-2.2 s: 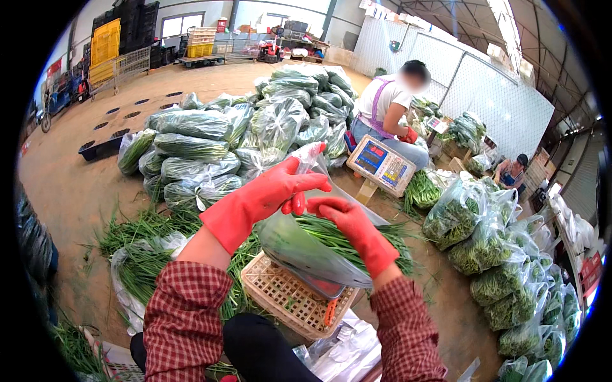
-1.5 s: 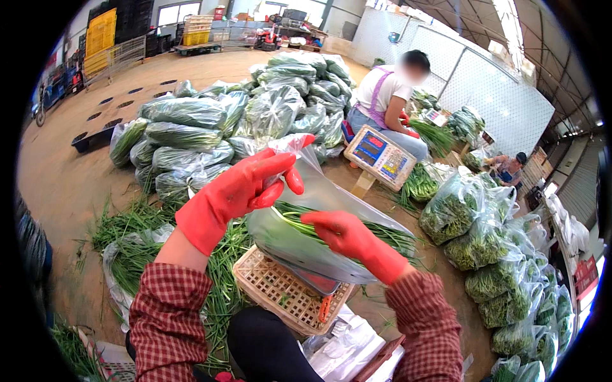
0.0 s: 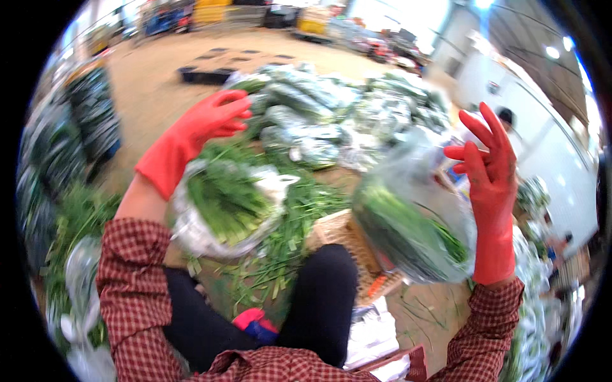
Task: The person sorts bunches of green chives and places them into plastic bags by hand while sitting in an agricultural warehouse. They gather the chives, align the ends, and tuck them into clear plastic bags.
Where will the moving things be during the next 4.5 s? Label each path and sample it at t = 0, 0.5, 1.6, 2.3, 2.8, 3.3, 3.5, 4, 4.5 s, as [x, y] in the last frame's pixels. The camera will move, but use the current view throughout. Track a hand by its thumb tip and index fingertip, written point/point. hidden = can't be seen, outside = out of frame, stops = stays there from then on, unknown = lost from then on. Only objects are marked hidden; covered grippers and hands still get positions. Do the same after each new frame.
clear plastic bag filled with chives: [413, 220] [413, 220] [266, 226] [238, 253] [221, 248] [235, 250] [223, 251] [245, 250] [231, 254]
left hand: [246, 100]/[246, 96] [260, 158]/[261, 151] [214, 126]/[224, 141] [278, 261]/[276, 264] [255, 248]/[263, 248] [246, 245]/[251, 239] [258, 235]/[266, 223] [226, 215]/[243, 218] [276, 257]/[275, 243]
right hand: [475, 144]/[485, 109] [307, 184]/[310, 150] [410, 177]/[386, 179] [266, 239]/[254, 239] [254, 223]/[242, 224] [258, 235]/[252, 235] [262, 233]/[256, 232] [275, 237]/[270, 231] [276, 244]/[274, 244]

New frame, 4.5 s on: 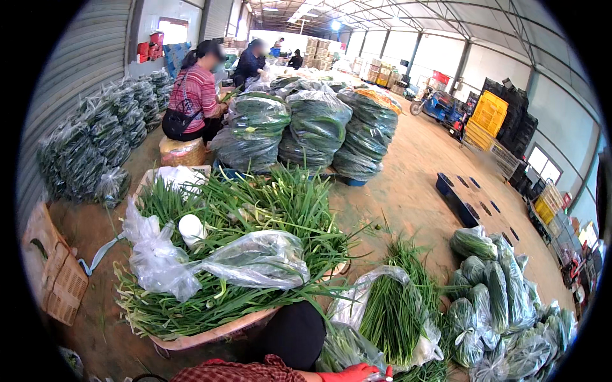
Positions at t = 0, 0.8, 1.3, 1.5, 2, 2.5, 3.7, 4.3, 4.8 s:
clear plastic bag filled with chives: [349, 351] [345, 368] [345, 365] [343, 368] [444, 360] [533, 359] stops
left hand: outside [348, 349]/[345, 350] [373, 364]/[371, 362] outside [378, 324]/[382, 317] [386, 352]/[392, 348] [366, 346]/[368, 344] [366, 347]/[365, 345] [376, 348]/[376, 348]
right hand: [381, 381]/[379, 378] [360, 378]/[359, 373] [359, 381]/[378, 374] [339, 379]/[343, 381] [517, 306]/[513, 305] [436, 371]/[440, 365] outside outside unknown

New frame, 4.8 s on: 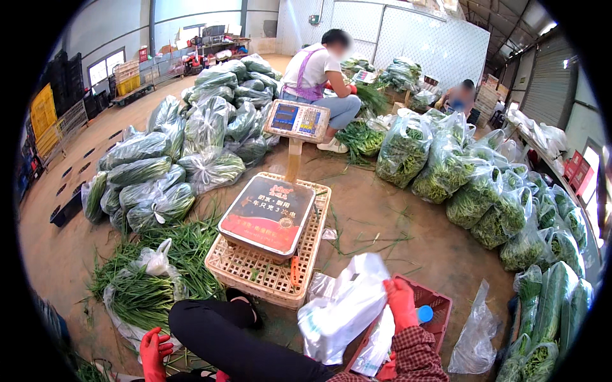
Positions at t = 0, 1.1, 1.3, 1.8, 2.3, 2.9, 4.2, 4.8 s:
thin translucent plastic bag: [342, 308] [133, 242] [138, 276] [154, 333] [163, 307] [151, 294] [177, 106] [266, 200]
left hand: [152, 334]/[156, 330] [106, 318]/[122, 298] [125, 314]/[134, 311] [160, 315]/[164, 313] [144, 309]/[147, 308] [96, 351]/[103, 352] [100, 223]/[97, 200] [209, 188]/[190, 156]
right hand: [385, 281]/[384, 284] [160, 281]/[150, 285] [167, 306]/[159, 305] [151, 328]/[158, 324] [156, 292]/[162, 285] [173, 236]/[172, 224] [289, 114]/[280, 102] [327, 158]/[328, 159]

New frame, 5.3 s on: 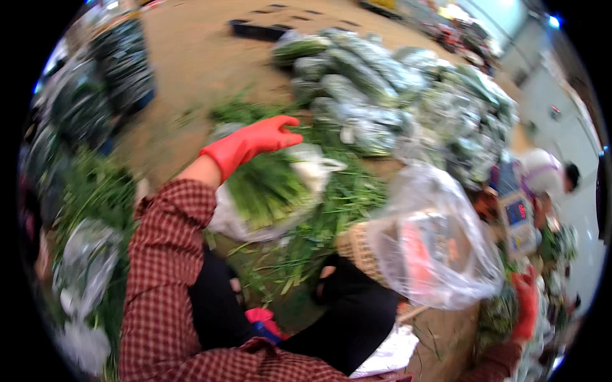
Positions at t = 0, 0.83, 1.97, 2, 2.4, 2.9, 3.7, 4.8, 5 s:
bunch of green chives: hidden hidden [232, 196] [226, 196] [220, 204] [220, 205] [217, 197] [214, 193] [217, 203]
left hand: [299, 141]/[295, 121] [247, 246]/[254, 238] [238, 228]/[244, 216] [235, 231]/[243, 217] [218, 231]/[233, 230] [237, 243]/[244, 240] [245, 218]/[251, 217] [224, 224]/[238, 222] [227, 227]/[241, 228]
right hand: [516, 278]/[528, 267] [264, 213]/[262, 212] [266, 215]/[264, 214] [263, 216]/[261, 216] [251, 229]/[252, 230] [236, 216]/[238, 227] [282, 227]/[291, 222] [277, 215]/[276, 214] [268, 228]/[274, 216]

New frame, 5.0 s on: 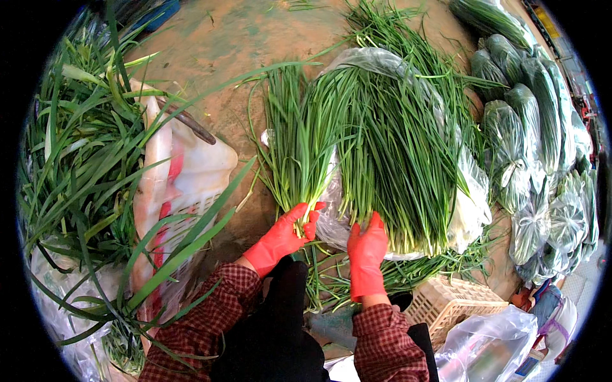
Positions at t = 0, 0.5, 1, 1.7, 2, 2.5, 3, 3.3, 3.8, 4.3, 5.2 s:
bunch of green chives: [301, 153] [303, 149] [308, 149] [311, 159] [301, 162] [283, 153] [284, 159] [312, 154] [291, 151] [311, 161] [469, 223]
left hand: [303, 204]/[321, 207] [311, 220]/[323, 206] [315, 228]/[325, 221] [320, 238]/[328, 222] [301, 236]/[310, 229] [282, 230]/[303, 206] [281, 240]/[311, 209] [310, 229]/[326, 221] [281, 229]/[303, 210] [316, 238]/[319, 228] [371, 307]/[394, 277]
right hand: [358, 225]/[375, 214] [346, 217]/[373, 212] [358, 228]/[353, 216] [313, 250]/[327, 231] [340, 212]/[350, 214] [360, 204]/[374, 195] [367, 214]/[369, 195] [361, 213]/[359, 203] [339, 193]/[353, 192] [326, 221]/[320, 218] [440, 322]/[414, 300]

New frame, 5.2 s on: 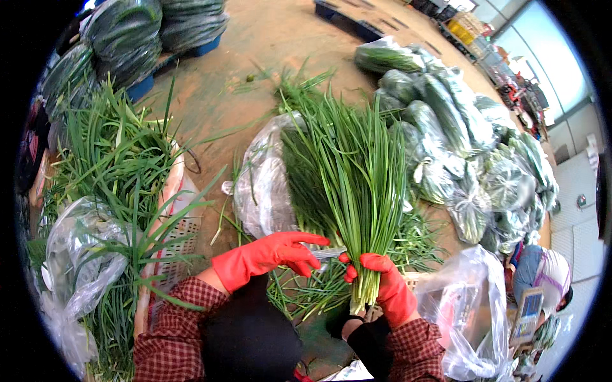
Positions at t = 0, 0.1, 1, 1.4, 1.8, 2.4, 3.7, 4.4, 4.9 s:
thin translucent plastic bag: [464, 310] [464, 310] [453, 317] [472, 301] [467, 307] stops
bunch of green chives: [363, 196] [409, 204] [494, 239] [473, 316] [463, 331] stops
left hand: [309, 257]/[323, 244] [358, 276]/[369, 245] [471, 238]/[471, 231] [511, 239]/[510, 236] [451, 230]/[453, 204] [311, 236]/[311, 240] [284, 233]/[296, 237] [256, 226]/[288, 237] [274, 238]/[280, 238]
right hand: [367, 260]/[345, 256] [403, 273]/[382, 261] [463, 305]/[487, 293] [456, 349]/[457, 345] [487, 335]/[493, 330] [359, 229]/[370, 218] [318, 243]/[317, 244] [298, 222]/[284, 232] [293, 229]/[295, 228]

